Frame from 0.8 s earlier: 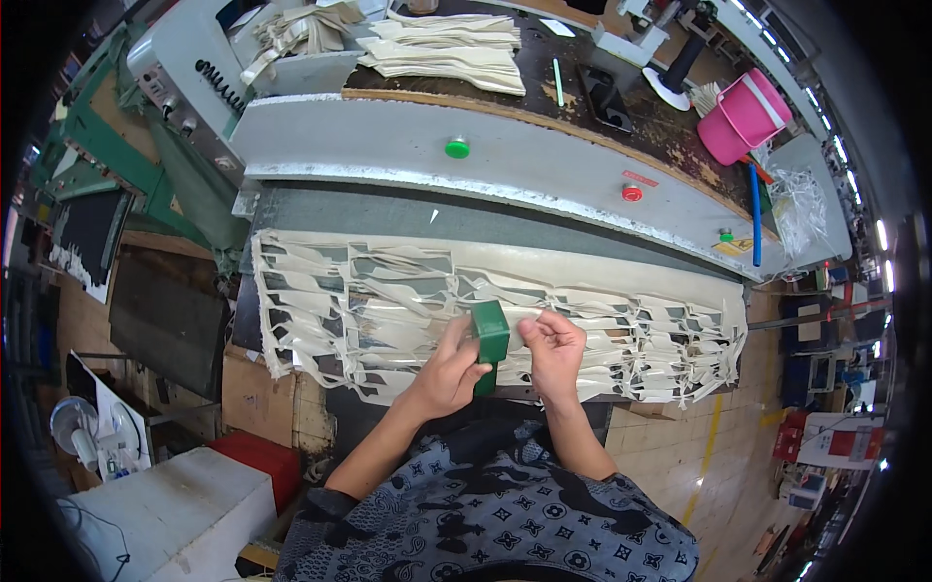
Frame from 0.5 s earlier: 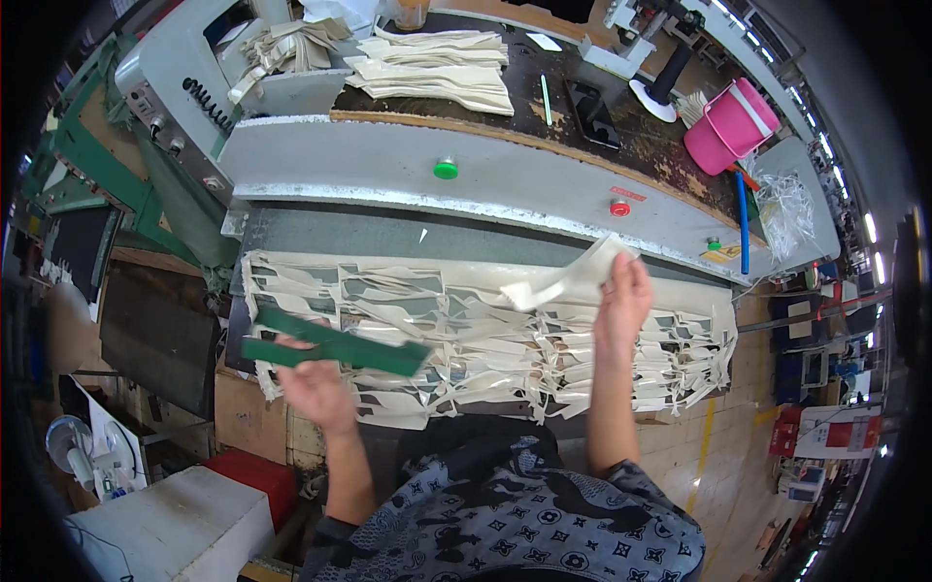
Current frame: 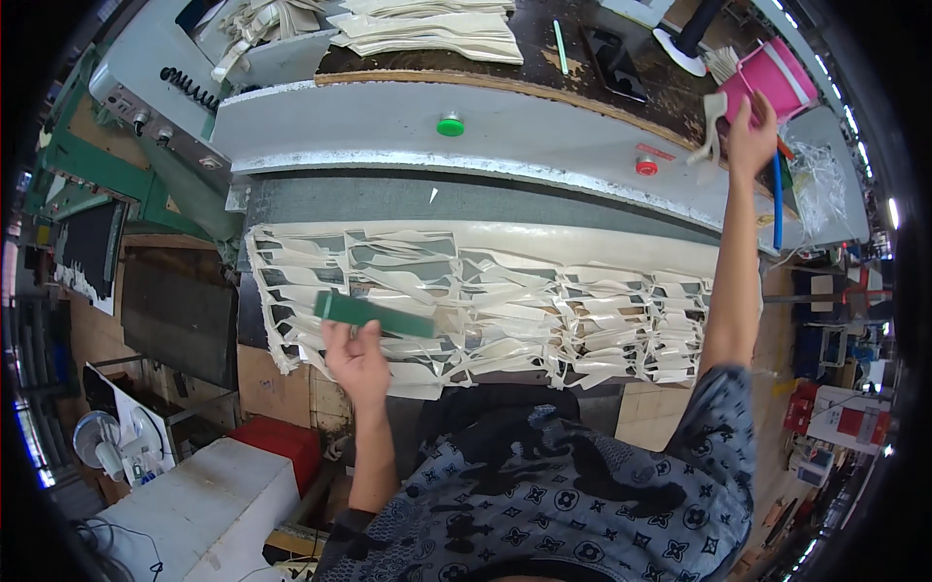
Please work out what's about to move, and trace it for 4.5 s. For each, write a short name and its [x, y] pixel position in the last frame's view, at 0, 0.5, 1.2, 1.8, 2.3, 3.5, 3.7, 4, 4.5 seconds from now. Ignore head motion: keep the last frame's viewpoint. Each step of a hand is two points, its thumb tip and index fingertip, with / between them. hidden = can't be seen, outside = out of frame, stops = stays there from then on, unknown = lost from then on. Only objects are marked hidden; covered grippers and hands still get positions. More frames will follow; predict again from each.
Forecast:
green metal cutting die: [376, 314] [487, 243] [518, 247] [504, 253] [501, 261] [506, 244] [504, 250] stops
left hand: [369, 319]/[363, 310] [469, 238]/[467, 242] [476, 254]/[470, 215] [465, 259]/[448, 228] [497, 274]/[498, 282] [467, 251]/[447, 220] [461, 257]/[445, 231] [460, 256]/[442, 229] [457, 257]/[437, 227]
right hand: [732, 101]/[742, 97] [558, 281]/[563, 271] [558, 268]/[565, 247] [547, 270]/[555, 249] [541, 293]/[542, 268] [547, 263]/[560, 251] [544, 269]/[556, 265] stops

